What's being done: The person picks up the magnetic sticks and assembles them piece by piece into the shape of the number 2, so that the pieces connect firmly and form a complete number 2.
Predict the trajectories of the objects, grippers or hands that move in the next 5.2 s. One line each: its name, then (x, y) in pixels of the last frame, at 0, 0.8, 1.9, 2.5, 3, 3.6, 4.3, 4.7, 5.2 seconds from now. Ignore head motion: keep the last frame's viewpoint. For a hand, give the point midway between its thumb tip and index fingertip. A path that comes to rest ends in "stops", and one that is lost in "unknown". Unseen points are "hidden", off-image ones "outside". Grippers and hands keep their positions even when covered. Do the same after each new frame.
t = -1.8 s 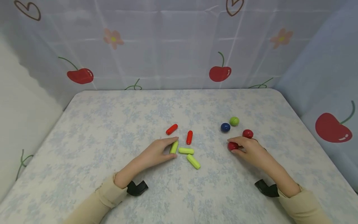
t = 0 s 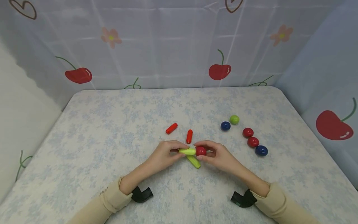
lime green magnetic stick: (187, 152) (187, 159) (187, 160) (188, 154) (190, 140) (188, 120) stops
lime green magnetic stick: (186, 150) (186, 150) (186, 150) (186, 150) (186, 150) (186, 150) (186, 150) (186, 152) (197, 136)
red magnetic ball: (201, 152) (201, 159) (202, 160) (203, 155) (204, 141) (200, 121) stops
blue magnetic ball: (225, 126) (225, 126) (183, 130) (173, 150) (176, 139) (177, 118) stops
left hand: (189, 153) (219, 122) (188, 131) (176, 151) (178, 138) (180, 118) (184, 120) stops
right hand: (197, 152) (197, 160) (197, 160) (198, 155) (201, 141) (201, 121) (198, 123) (186, 153) (197, 136)

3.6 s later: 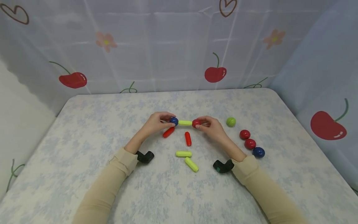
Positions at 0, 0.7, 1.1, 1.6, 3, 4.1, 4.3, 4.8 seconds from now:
lime green magnetic stick: (184, 154) (184, 154) (183, 155) (194, 138) (198, 132) stops
green magnetic ball: (231, 122) (231, 122) (231, 122) (231, 122) (231, 122) (228, 121) (218, 126) (212, 131)
left hand: (177, 121) (181, 123) (181, 123) (181, 123) (181, 123) (181, 123) (181, 123) (189, 123)
right hand: (198, 123) (195, 126) (183, 157) (194, 139) (199, 128) (226, 122) (217, 125) (210, 131)

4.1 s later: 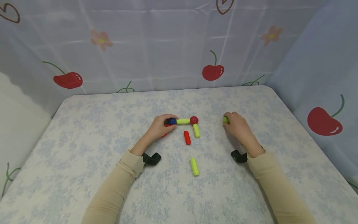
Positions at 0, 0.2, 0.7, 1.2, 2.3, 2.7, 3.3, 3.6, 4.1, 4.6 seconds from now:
red magnetic stick: (164, 135) (164, 135) (164, 135) (164, 135) (164, 135) (164, 135) (164, 135) (166, 131) (166, 127) (163, 126)
green magnetic ball: (227, 119) (217, 125) (211, 129) (205, 137) (201, 135) (198, 137) stops
left hand: (179, 122) (179, 122) (188, 122) (187, 120) (193, 117) (193, 118) (189, 113) (170, 125) stops
right hand: (225, 120) (216, 124) (209, 130) (202, 136) (200, 131) (198, 132) (197, 123) (188, 124) stops

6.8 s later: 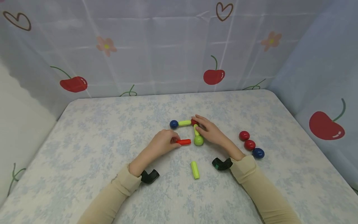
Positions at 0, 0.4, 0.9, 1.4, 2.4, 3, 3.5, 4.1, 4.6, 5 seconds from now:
red magnetic ball: (244, 136) (244, 136) (244, 136) (244, 135) (208, 131) (178, 139) (175, 140) stops
left hand: (182, 144) (185, 142) (185, 142) (178, 126) (179, 124) stops
right hand: (195, 122) (195, 122) (203, 121) (241, 129) (209, 132) (179, 140) (176, 141) (176, 140) (177, 139) (183, 140)

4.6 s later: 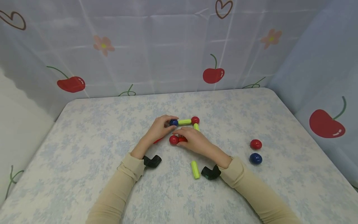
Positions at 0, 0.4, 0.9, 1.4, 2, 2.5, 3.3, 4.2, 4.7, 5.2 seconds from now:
red magnetic stick: (158, 141) (158, 141) (158, 141) (158, 141) (160, 138) (168, 153) (173, 151) stops
blue magnetic ball: (256, 159) (256, 159) (256, 159) (256, 159) (256, 159) (256, 159) (256, 159) (199, 165) (172, 168) (172, 166)
left hand: (179, 123) (179, 123) (179, 123) (177, 122) (163, 141) (171, 144) (175, 142) stops
right hand: (176, 139) (183, 140) (214, 135) (202, 141) stops

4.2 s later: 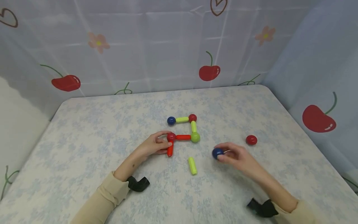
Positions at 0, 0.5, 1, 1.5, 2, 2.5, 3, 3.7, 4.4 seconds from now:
lime green magnetic stick: (192, 166) (192, 166) (192, 166) (192, 166) (192, 166) (190, 156) (190, 157) (185, 159) (185, 156)
blue magnetic ball: (199, 160) (170, 163) (170, 161) (170, 161) (172, 161) (172, 159) stops
left hand: (173, 138) (173, 138) (172, 139) (171, 139) (174, 156) (175, 156) (176, 155) (177, 157) (178, 158)

